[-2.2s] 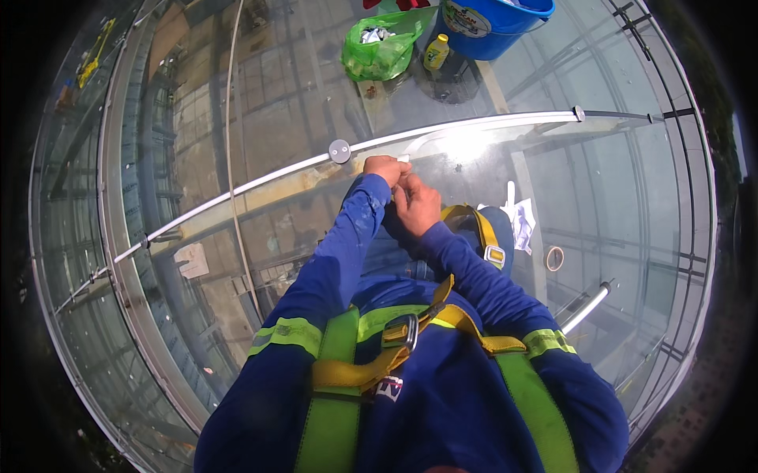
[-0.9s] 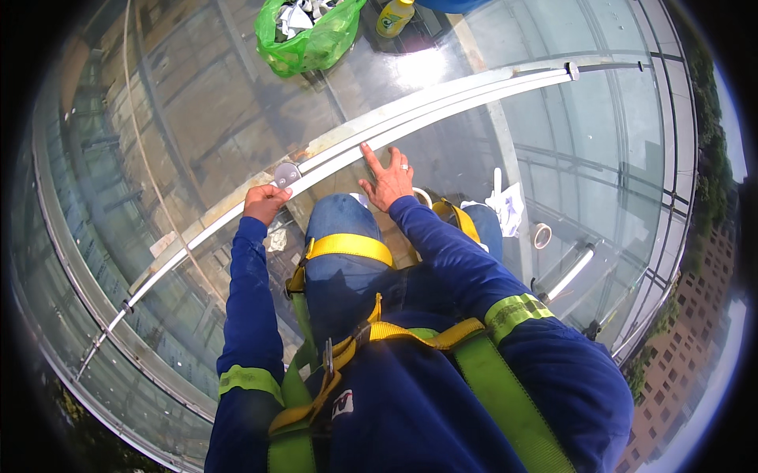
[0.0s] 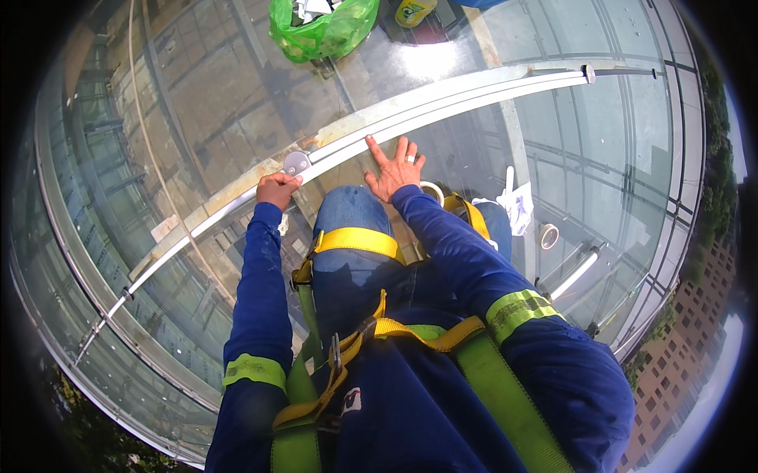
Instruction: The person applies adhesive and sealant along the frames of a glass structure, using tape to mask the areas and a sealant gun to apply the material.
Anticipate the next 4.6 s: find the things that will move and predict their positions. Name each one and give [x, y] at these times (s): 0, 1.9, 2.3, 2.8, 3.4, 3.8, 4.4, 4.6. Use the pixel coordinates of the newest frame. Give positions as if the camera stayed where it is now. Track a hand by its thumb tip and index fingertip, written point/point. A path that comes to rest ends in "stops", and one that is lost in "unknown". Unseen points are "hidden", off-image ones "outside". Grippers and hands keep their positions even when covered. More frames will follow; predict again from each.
left hand: [300, 180]/[293, 185] [312, 170]/[301, 175] [312, 168]/[299, 176] [313, 168]/[298, 176] [317, 166]/[297, 174] [318, 166]/[299, 174] [313, 170]/[295, 172] [309, 172]/[299, 175]
right hand: [369, 174]/[370, 137] [369, 178]/[352, 148] [368, 178]/[352, 148] [366, 178]/[351, 147] [367, 178]/[350, 147] [366, 178]/[351, 147] [347, 160]/[355, 155] [352, 152]/[363, 155]

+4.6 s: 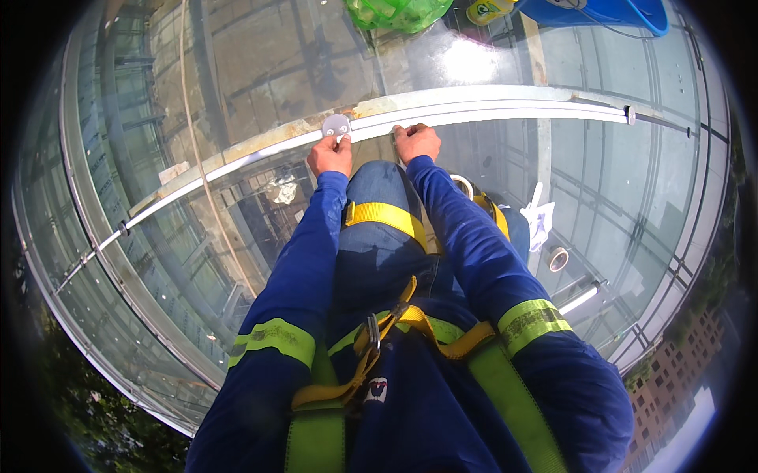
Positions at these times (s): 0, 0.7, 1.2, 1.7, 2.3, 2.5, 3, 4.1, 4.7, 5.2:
strip of white masking tape: [471, 116] [472, 114] [470, 113] [468, 111] [470, 113] [469, 113] [470, 113] [463, 115] [456, 113] [468, 113]
left hand: [350, 138]/[338, 139] [343, 140]/[338, 146] [350, 134]/[335, 137] [348, 135]/[332, 140] [356, 137]/[334, 139] [356, 137]/[334, 139] [357, 143]/[320, 138] unknown
right hand: [398, 130]/[407, 136] [390, 127]/[397, 145] [387, 128]/[391, 144] [386, 127]/[389, 141] [383, 130]/[391, 146] [383, 129]/[391, 146] [382, 131]/[395, 141] [358, 139]/[376, 136] [343, 140]/[357, 139] [349, 137]/[373, 133]

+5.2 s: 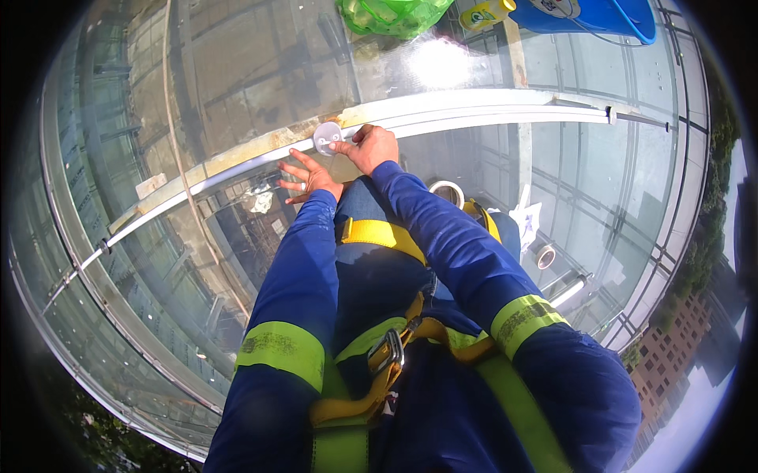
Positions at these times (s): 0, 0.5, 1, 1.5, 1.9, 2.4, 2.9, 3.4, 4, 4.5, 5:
white masking tape roll: [445, 196] [443, 188] [468, 208] [494, 230] [516, 250] [574, 346] [581, 368] [608, 303] [617, 145] [522, 120] [529, 104]
strip of white masking tape: [464, 122] [566, 175] stops
left hand: [349, 180]/[286, 151] [322, 165]/[279, 142] [541, 436]/[566, 430] [516, 440]/[540, 433] [502, 443]/[525, 437] [557, 418]/[606, 408] [574, 371]/[585, 366] [604, 303]/[613, 294] [621, 131]/[614, 127] [611, 86]/[608, 82] [603, 103]/[603, 99]
right hand: [339, 147]/[363, 143] [435, 210]/[435, 198] [483, 250]/[491, 238] [508, 262]/[517, 257] [499, 264]/[508, 258] [548, 358]/[562, 351] [556, 375]/[570, 373] [588, 319]/[600, 305] [612, 150]/[620, 145] [523, 115]/[513, 108] [529, 104]/[517, 94]

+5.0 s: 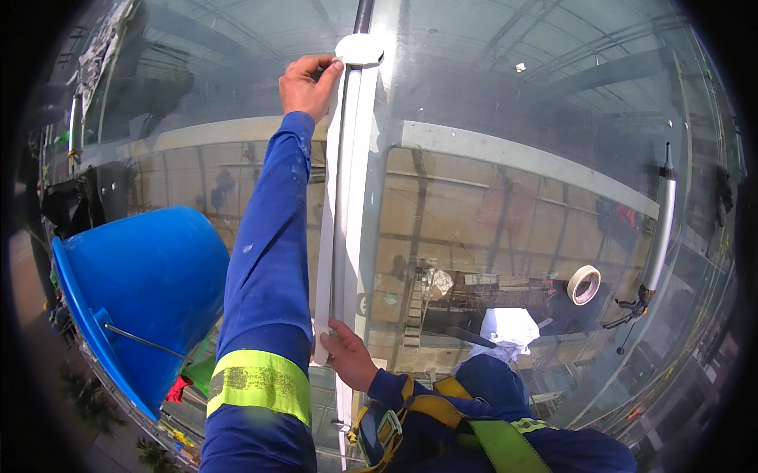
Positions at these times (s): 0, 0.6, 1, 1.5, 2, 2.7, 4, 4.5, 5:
strip of white masking tape: [330, 195] [327, 192] [325, 193] [327, 193] [324, 195] [327, 201] [327, 209] [329, 218] [328, 219]
left hand: [338, 66]/[331, 61] [343, 72]/[339, 64] [343, 73]/[339, 65] [340, 81]/[341, 72] [336, 79]/[340, 68] [336, 113]/[342, 73] [326, 206]/[307, 166] [332, 258]/[306, 243] [335, 258]/[306, 245]
right hand: [324, 336]/[319, 320] [321, 335]/[316, 319] [322, 336]/[316, 319] [320, 335]/[315, 319] [318, 337]/[313, 321] [321, 340]/[318, 340] [320, 328]/[320, 325] stops

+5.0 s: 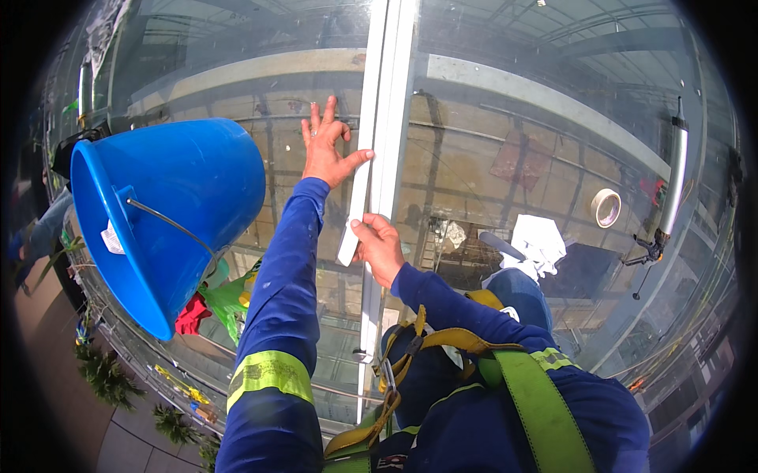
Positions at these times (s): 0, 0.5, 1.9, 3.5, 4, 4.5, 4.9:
white masking tape roll: [349, 244] [338, 241] [338, 241] [348, 261] [345, 384] [383, 412] [399, 418]
strip of white masking tape: [367, 116] [366, 112] [372, 90] [366, 154] [367, 232] [359, 347] [375, 385]
left hand: [372, 154]/[344, 141] [371, 155]/[340, 139] outside [362, 249]/[357, 241] [350, 377]/[342, 369] [364, 397]/[364, 387] [378, 397]/[377, 387]
right hand: [354, 222]/[352, 221] [398, 178]/[410, 166] unknown

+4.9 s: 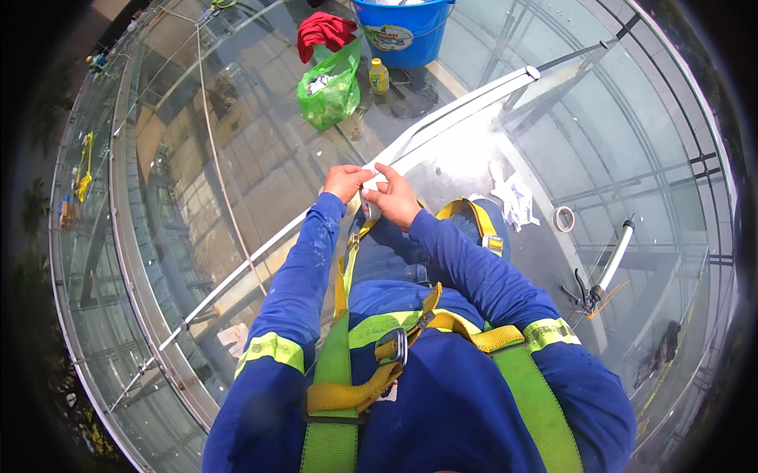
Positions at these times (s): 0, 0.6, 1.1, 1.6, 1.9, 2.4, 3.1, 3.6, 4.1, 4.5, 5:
white masking tape roll: [370, 199] [407, 198] [412, 187] [446, 206] [444, 212] [441, 223] stops
strip of white masking tape: [444, 111] [461, 112] [447, 112] [423, 123] [427, 127] [430, 142] [431, 145] [431, 144] [432, 142] [431, 146] [424, 150]
left hand: [376, 169]/[377, 170] [406, 161]/[407, 161] [405, 166]/[400, 169] [333, 182]/[329, 185] [327, 187]/[325, 191] [332, 201]/[328, 204] stops
right hand: [370, 190]/[382, 165] [404, 178]/[403, 174] [401, 186]/[404, 178] [420, 208]/[425, 194] [422, 185]/[431, 165] [410, 160]/[413, 139] [408, 159]/[413, 142] [409, 160]/[414, 142] [408, 159]/[413, 141] [453, 130]/[462, 118] [431, 145]/[435, 129]

